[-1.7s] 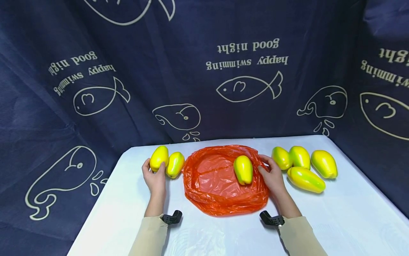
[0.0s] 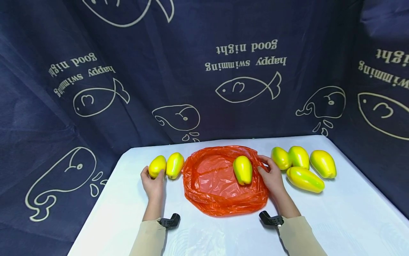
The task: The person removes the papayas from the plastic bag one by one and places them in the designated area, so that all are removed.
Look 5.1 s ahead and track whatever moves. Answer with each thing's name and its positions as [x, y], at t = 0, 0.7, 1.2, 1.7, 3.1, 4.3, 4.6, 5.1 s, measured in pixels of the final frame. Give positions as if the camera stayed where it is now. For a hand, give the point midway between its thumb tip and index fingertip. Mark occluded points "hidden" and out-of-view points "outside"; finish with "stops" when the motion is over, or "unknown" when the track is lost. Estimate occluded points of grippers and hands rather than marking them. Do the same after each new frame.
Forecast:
left hand: [153, 169] [152, 164] [168, 153] [186, 147] [229, 157] [240, 164] stops

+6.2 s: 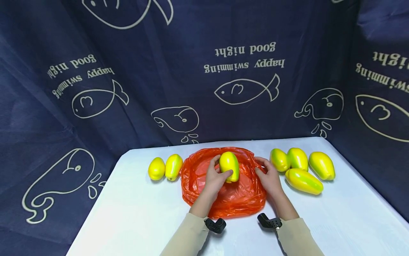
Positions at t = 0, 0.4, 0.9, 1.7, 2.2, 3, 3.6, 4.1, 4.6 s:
yellow-green papaya: [229, 166] [219, 164] [203, 165] [185, 165] [177, 171] [168, 184] [170, 189] stops
left hand: [227, 163] [216, 161] [200, 161] [181, 162] [173, 170] [164, 181] [167, 185] stops

